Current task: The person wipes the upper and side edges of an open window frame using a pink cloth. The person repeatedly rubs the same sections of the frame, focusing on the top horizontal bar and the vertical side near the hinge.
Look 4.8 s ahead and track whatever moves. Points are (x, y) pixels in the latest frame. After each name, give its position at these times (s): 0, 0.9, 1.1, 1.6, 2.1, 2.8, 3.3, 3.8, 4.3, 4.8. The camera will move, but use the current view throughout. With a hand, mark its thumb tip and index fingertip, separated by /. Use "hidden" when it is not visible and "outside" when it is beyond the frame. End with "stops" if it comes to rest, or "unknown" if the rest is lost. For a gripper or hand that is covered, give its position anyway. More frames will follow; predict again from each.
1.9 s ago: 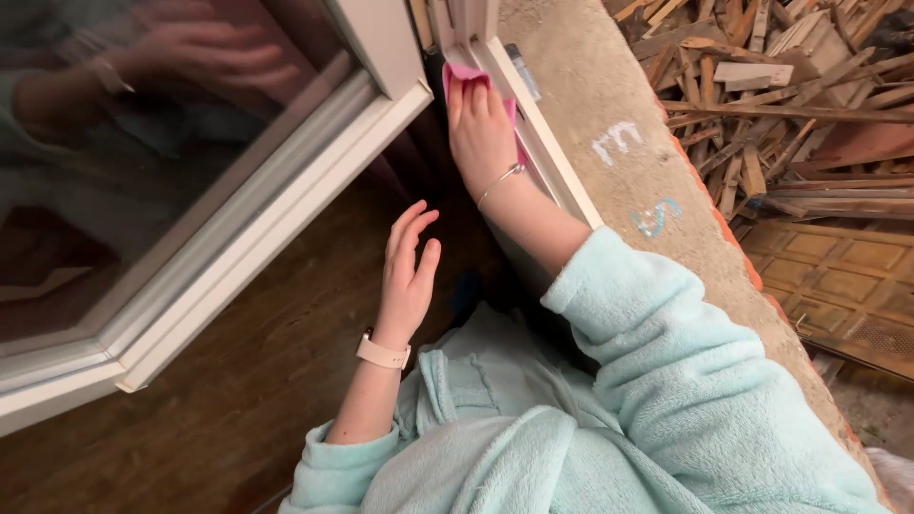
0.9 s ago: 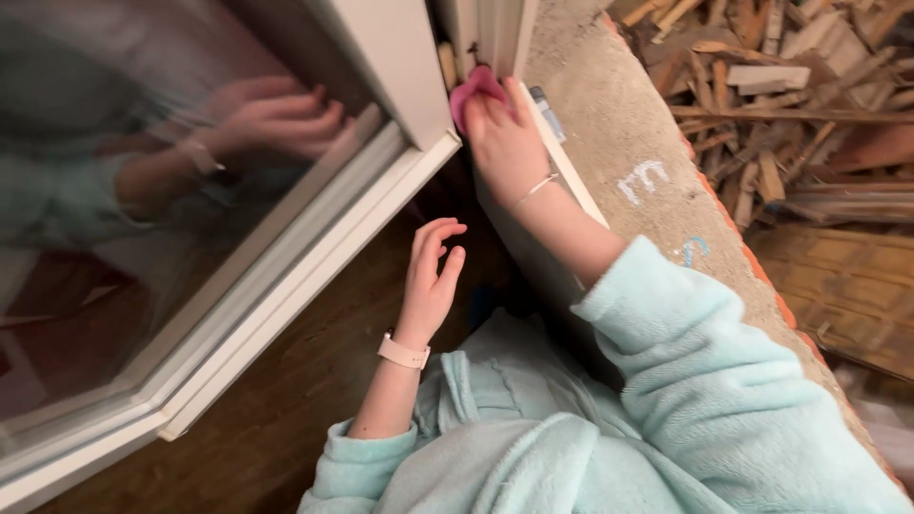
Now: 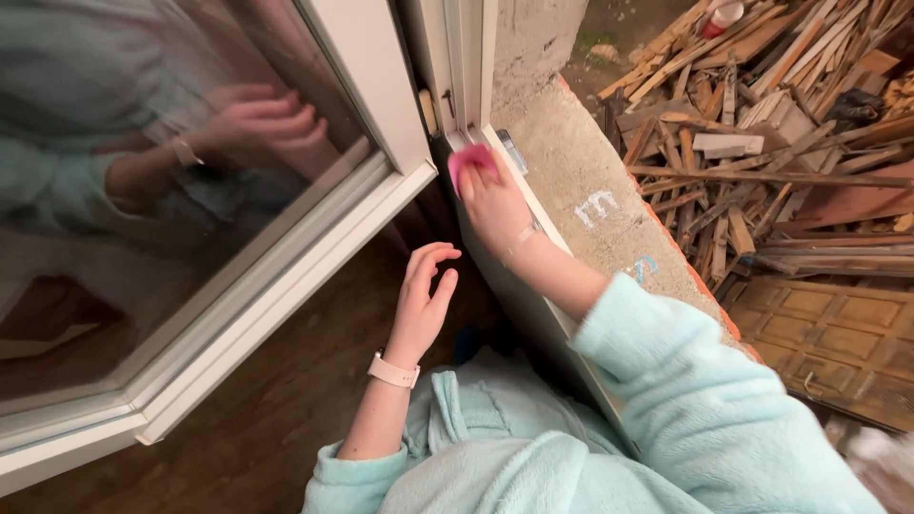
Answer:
pink cloth: (470, 163) (466, 159) (454, 140) (477, 166) (454, 159) (477, 203) (453, 158) (453, 146) (515, 261) (502, 237)
left hand: (454, 269)/(460, 255) (457, 247)/(466, 237) (453, 246)/(462, 236) (450, 243)/(460, 235) (455, 242)/(464, 234) (451, 250)/(454, 231) (427, 247)/(433, 233) (427, 261)/(436, 247) (462, 260)/(472, 245) (484, 252)/(493, 237)
right hand: (473, 193)/(463, 165) (467, 194)/(456, 164) (451, 171)/(443, 147) (469, 200)/(460, 170) (459, 178)/(453, 169) (480, 222)/(475, 209) (463, 181)/(454, 155) (453, 175)/(446, 144) (509, 273)/(509, 267) (492, 245)/(490, 241)

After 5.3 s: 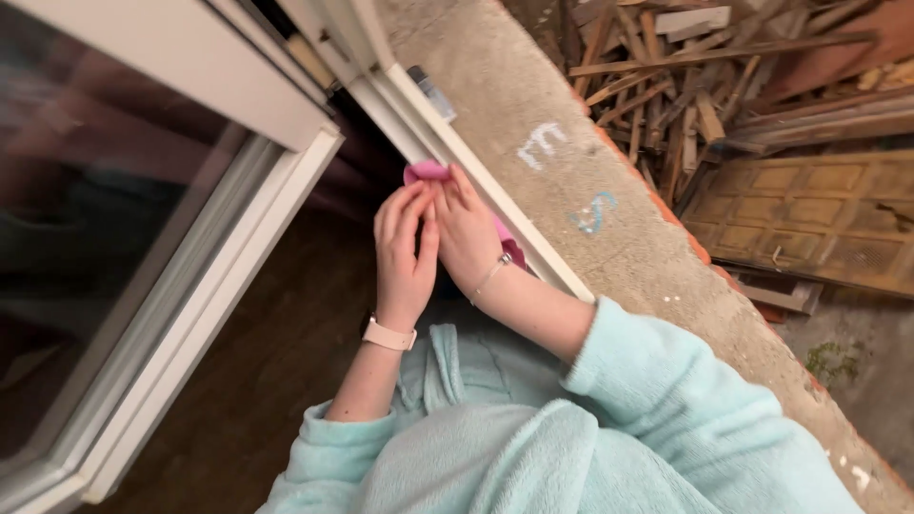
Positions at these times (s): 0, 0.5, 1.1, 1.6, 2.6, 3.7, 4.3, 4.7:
pink cloth: (433, 178) (365, 111) (369, 110) (351, 95) (506, 263) (600, 385) (553, 317) (442, 185)
left hand: (432, 221)/(431, 191) (382, 174)/(387, 160) (410, 192)/(413, 176) (365, 211)/(368, 201) (449, 284)/(464, 282) (469, 360)/(483, 362) (474, 297)/(487, 299) (403, 234)/(413, 229)
right hand: (434, 213)/(424, 184) (380, 140)/(359, 107) (373, 128)/(355, 109) (354, 116)/(332, 84) (480, 264)/(484, 241) (608, 372)/(617, 371) (544, 308)/(557, 306) (437, 180)/(445, 180)

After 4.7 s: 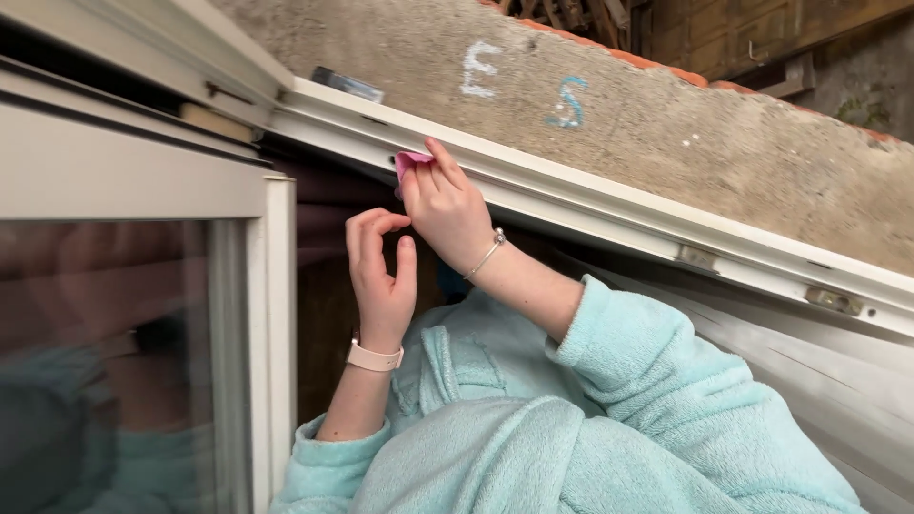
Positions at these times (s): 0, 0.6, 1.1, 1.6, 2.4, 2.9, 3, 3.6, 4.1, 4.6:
pink cloth: (410, 168) (287, 112) (315, 124) (550, 203) (553, 284) (581, 318) (587, 344) (563, 280) (615, 289) (637, 237)
left hand: (401, 235)/(407, 225) (358, 267)/(365, 252) (373, 278)/(380, 264) (498, 288)/(508, 278) (550, 286)/(551, 271) (558, 327)/(576, 292) (570, 346)/(587, 316) (626, 410)/(600, 392) (522, 260)/(535, 255) (455, 226)/(468, 224)
right hand: (403, 167)/(410, 163) (278, 122)/(283, 123) (300, 121)/(331, 140) (556, 216)/(552, 215) (500, 504)/(498, 433) (557, 369)/(593, 305) (573, 364)/(591, 309) (564, 283)/(577, 277) (627, 292)/(642, 287) (621, 240)/(629, 228)

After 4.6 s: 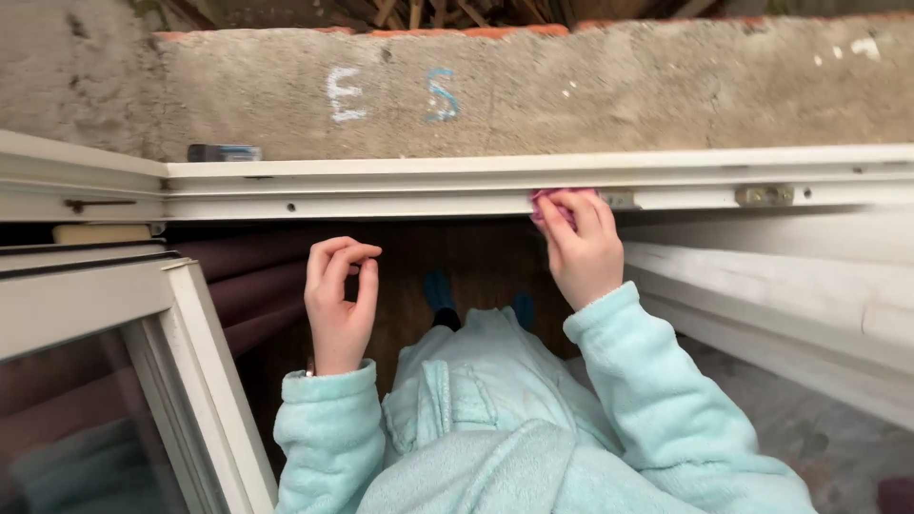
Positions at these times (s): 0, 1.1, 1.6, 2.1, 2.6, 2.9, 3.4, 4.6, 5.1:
pink cloth: (554, 207) (455, 198) (497, 190) (464, 201) (279, 208) (201, 206) (201, 207) (436, 218) (316, 221)
left hand: (368, 259)/(379, 253) (540, 151)/(543, 181) (588, 298)/(565, 299) (499, 311)/(489, 316) (309, 304)/(318, 294) (300, 317)/(314, 306) (327, 295)/(339, 288) (293, 277)/(313, 276) (279, 310)/(300, 304)
right hand: (541, 215)/(543, 201) (464, 221)/(445, 211) (508, 215)/(478, 209) (472, 223)/(447, 212) (289, 219)/(277, 217) (208, 222)/(197, 216) (228, 219)/(208, 216) (442, 223)/(439, 211) (330, 218)/(325, 212)

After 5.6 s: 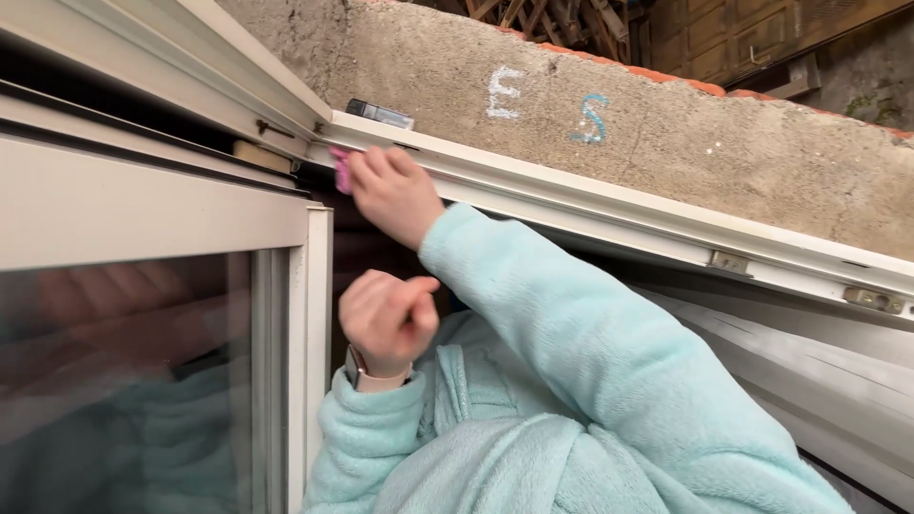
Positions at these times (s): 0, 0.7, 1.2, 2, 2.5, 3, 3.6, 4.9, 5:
pink cloth: (344, 168) (349, 178) (317, 150) (311, 151) (497, 203) (673, 266) (691, 274) (498, 215) (432, 199)
left hand: (422, 285)/(437, 282) (441, 304)/(450, 303) (421, 292)/(428, 287) (428, 274)/(434, 275) (481, 247)/(495, 251) (561, 263)/(577, 270) (565, 266)/(576, 273) (445, 289)/(460, 291) (438, 303)/(452, 305)
right hand: (354, 171)/(358, 176) (352, 200)/(363, 201) (323, 179)/(316, 168) (317, 170)/(319, 170) (494, 220)/(491, 208) (685, 259)/(677, 255) (722, 263)/(705, 257) (499, 228)/(489, 206) (431, 210)/(422, 188)

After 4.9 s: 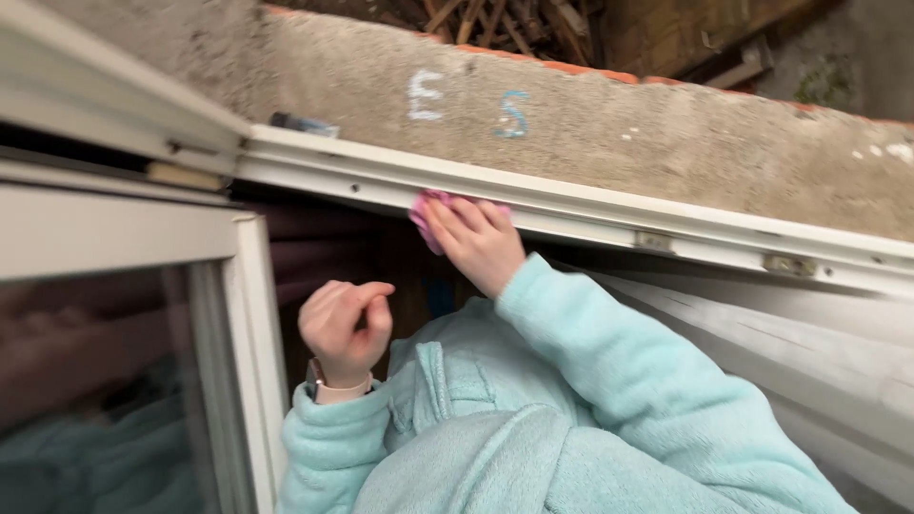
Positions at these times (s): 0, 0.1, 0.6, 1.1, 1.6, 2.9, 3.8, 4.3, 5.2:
pink cloth: (433, 214) (366, 204) (249, 173) (353, 202) (262, 182) (616, 249) (391, 195) (249, 174) (243, 178)
left hand: (375, 290)/(391, 290) (367, 304)/(384, 305) (334, 333)/(351, 330) (351, 307)/(364, 310) (368, 304)/(379, 307) (516, 261)/(523, 270) (398, 286)/(406, 293) (355, 313)/(366, 316) (350, 310)/(363, 314)
right hand: (435, 227)/(423, 207) (367, 215)/(355, 194) (261, 178)/(238, 172) (357, 197)/(345, 189) (273, 182)/(252, 169) (623, 235)/(622, 234) (351, 202)/(338, 186) (264, 186)/(242, 173) (250, 188)/(247, 180)

